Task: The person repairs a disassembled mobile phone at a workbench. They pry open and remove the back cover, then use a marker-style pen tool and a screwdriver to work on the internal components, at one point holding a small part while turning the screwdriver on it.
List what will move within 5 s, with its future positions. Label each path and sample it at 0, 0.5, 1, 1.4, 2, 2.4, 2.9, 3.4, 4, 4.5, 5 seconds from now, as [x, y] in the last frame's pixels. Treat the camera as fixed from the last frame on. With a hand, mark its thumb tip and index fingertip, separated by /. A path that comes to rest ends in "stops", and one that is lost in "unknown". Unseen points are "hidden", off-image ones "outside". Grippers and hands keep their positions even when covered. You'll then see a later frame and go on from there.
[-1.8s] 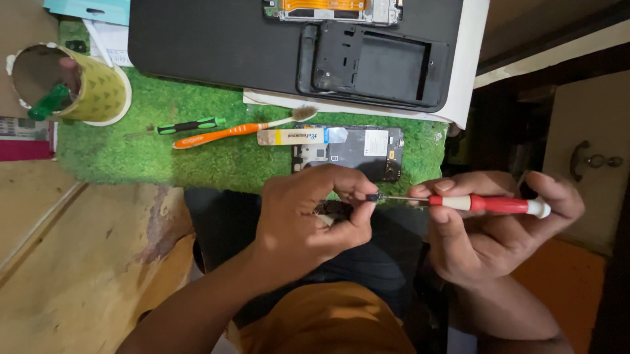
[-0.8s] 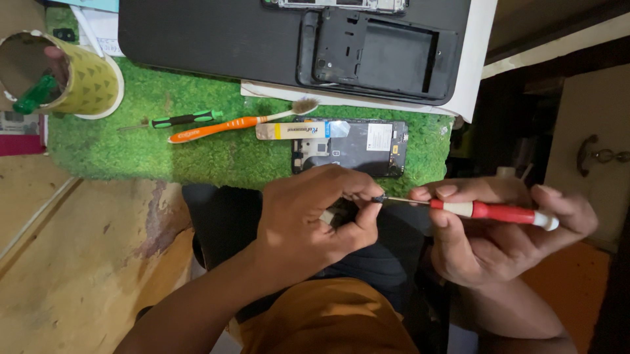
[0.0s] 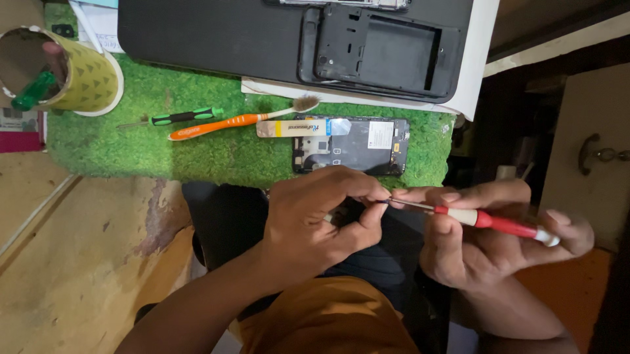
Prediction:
red and white screwdriver: [480, 218] [483, 217] [482, 217] [478, 217] [476, 220] [478, 220] [520, 215] [487, 162] [448, 150] stops
tiny black phone component: [382, 202] [383, 202] [381, 200] [380, 198] [380, 199] [381, 200] [369, 185] [310, 131] [305, 126] [324, 139] [320, 134]
flat blade tool with yellow and white label: [301, 128] [301, 128] [301, 128] [301, 128] [301, 128] [301, 128] [301, 128] [301, 129] [300, 89] stops
orange and white toothbrush: [245, 119] [245, 119] [245, 119] [245, 119] [245, 119] [245, 119] [245, 119] [245, 119] [204, 123] [225, 123] [215, 122]
left hand: [384, 210]/[380, 189] [384, 209]/[379, 191] [382, 208]/[376, 189] [374, 213]/[374, 193] [371, 208]/[375, 191] [373, 211]/[374, 195] [362, 199]/[361, 181] [303, 143]/[306, 127] [301, 137]/[298, 129] [324, 149]/[324, 133] [322, 137]/[318, 115]
right hand: [438, 212]/[529, 200] [447, 219]/[536, 211] [445, 215]/[548, 209] [435, 207]/[495, 196] [435, 211]/[509, 200] [440, 216]/[531, 210] [503, 224]/[597, 220] [459, 155]/[534, 154] [425, 144]/[488, 131] [418, 147]/[479, 132] [419, 148]/[480, 132]

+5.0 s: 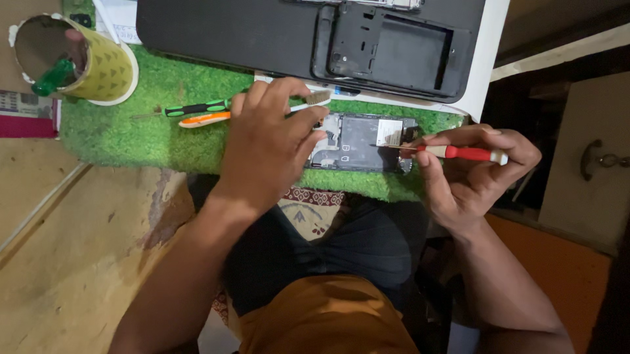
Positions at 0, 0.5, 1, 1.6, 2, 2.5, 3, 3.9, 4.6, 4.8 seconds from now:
red and white screwdriver: [449, 151] [453, 151] [476, 128] [472, 133] [471, 132] [468, 133] [465, 132] [455, 150] [418, 160] [417, 160]
orange and white toothbrush: [224, 116] [254, 111] stops
left hand: [328, 135]/[325, 113] [319, 123]/[315, 118] [319, 136]/[333, 129] [314, 167]/[308, 165] [374, 182]/[371, 143] [359, 180]/[366, 126] [360, 181]/[370, 125] [387, 184]/[403, 106] [364, 187]/[383, 132] [359, 188]/[380, 137]
right hand: [424, 149]/[485, 134] [430, 145]/[495, 132] [462, 127]/[517, 106] [456, 132]/[509, 109] [452, 128]/[508, 106] [451, 131]/[502, 108] [449, 131]/[496, 109] [429, 149]/[433, 134] [387, 157]/[402, 161] [386, 158]/[403, 165]

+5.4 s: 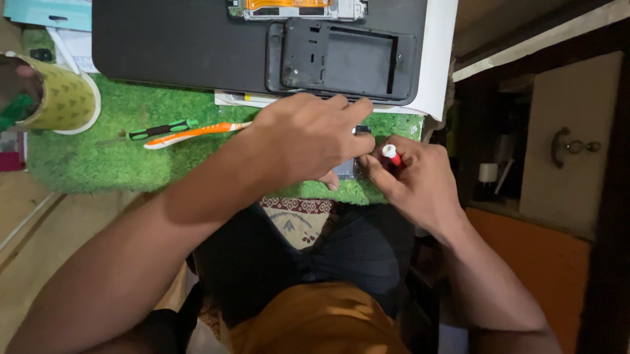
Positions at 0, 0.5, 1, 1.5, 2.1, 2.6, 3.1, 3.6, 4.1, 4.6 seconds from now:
red and white screwdriver: [395, 158] [396, 158] [395, 158] [395, 158] [395, 158] [393, 162] [412, 175] [407, 153] [331, 134] [307, 133]
small black circuit board: [362, 157] [362, 167] [362, 167] [361, 166] [362, 165] [369, 152] [370, 160] [339, 163] [327, 187] [295, 170]
left hand: [333, 190]/[355, 146] [336, 183]/[365, 155] [340, 182]/[364, 149] [341, 180]/[364, 148] [337, 182]/[364, 143] [331, 181]/[355, 134] [364, 205]/[373, 108] [347, 185]/[351, 123] [349, 197]/[353, 145] [328, 180]/[298, 130]
right hand: [367, 161]/[383, 167] [373, 162]/[384, 164] [372, 161]/[381, 161] [372, 160]/[377, 158] [369, 158]/[376, 158] [370, 159]/[388, 170] [382, 165]/[384, 169] [419, 130]/[396, 122] [368, 128]/[355, 109] [337, 116]/[329, 96]

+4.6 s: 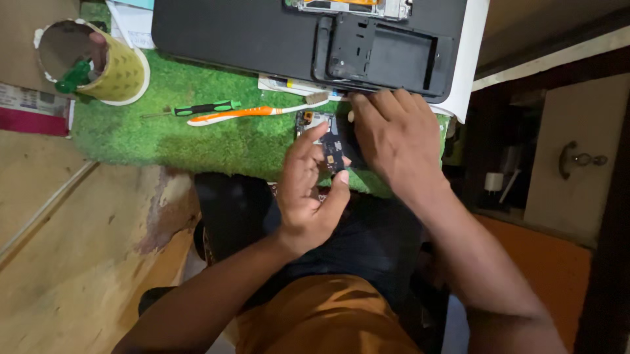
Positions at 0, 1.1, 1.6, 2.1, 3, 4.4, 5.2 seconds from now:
red and white screwdriver: [352, 117] hidden [381, 109] stops
flat blade tool with yellow and white label: [305, 87] [305, 87] [305, 87] [300, 89] [433, 153] [389, 181] [394, 179]
small black circuit board: [333, 153] [312, 144] [287, 132] [312, 138] [345, 159] [352, 170] [354, 168]
left hand: [346, 174]/[323, 124] [328, 165]/[298, 118] [305, 150]/[268, 109] [327, 161]/[297, 107] [356, 180]/[354, 121] [356, 194]/[357, 148] [357, 191]/[359, 145]
right hand: [358, 115]/[353, 94] [351, 115]/[350, 93] [340, 129]/[332, 101] [336, 110]/[338, 103] [417, 159]/[424, 145] [376, 198]/[376, 183] [383, 193]/[382, 179]

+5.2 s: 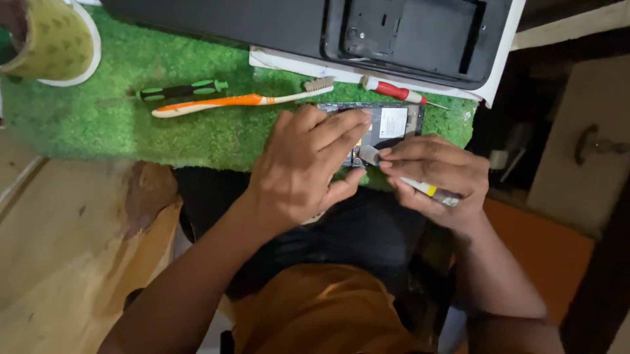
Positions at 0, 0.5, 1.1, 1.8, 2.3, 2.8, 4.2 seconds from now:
flat blade tool with yellow and white label: [413, 182] [427, 184] [418, 177] [421, 177] [430, 182] [420, 188] [412, 190]
small black circuit board: [356, 151] [358, 152] [358, 151] [364, 138] [372, 143] [381, 144] [379, 144]
left hand: [359, 177]/[364, 126] [357, 178]/[364, 126] [357, 178]/[364, 127] [342, 171]/[376, 126] [339, 156]/[381, 132] [354, 163]/[373, 136] [355, 164]/[365, 142]
right hand: [388, 180]/[388, 165] [395, 178]/[397, 167] [388, 175]/[390, 160] [395, 175]/[393, 161] [403, 178]/[404, 163] [388, 181]/[390, 169] [382, 181]/[386, 170]

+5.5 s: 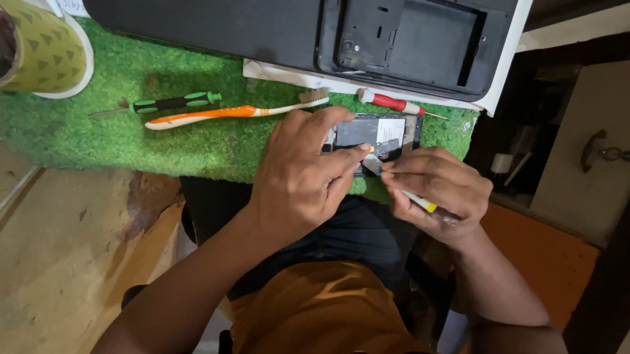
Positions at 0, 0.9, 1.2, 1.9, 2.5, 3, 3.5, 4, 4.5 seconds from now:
flat blade tool with yellow and white label: [413, 197] [416, 196] [414, 197] [421, 189] [420, 187] [413, 187] [418, 187] [430, 177] [422, 181]
small black circuit board: [380, 148] [381, 148] [381, 148] [369, 152] [370, 153] [367, 153] [368, 152] [363, 148] [365, 143]
left hand: [354, 170]/[367, 146] [356, 168]/[367, 146] [355, 168]/[367, 146] [351, 168]/[359, 148] [344, 164]/[363, 144] [344, 160]/[364, 141] [346, 158]/[362, 142] [356, 173]/[365, 159] [365, 181]/[359, 161]
right hand: [383, 187]/[387, 178] [384, 189]/[389, 178] [386, 187]/[390, 178] [394, 181]/[399, 172] [391, 179]/[393, 172] [388, 178]/[392, 171] [387, 179]/[391, 170] [403, 171]/[405, 156] [396, 181]/[398, 163]

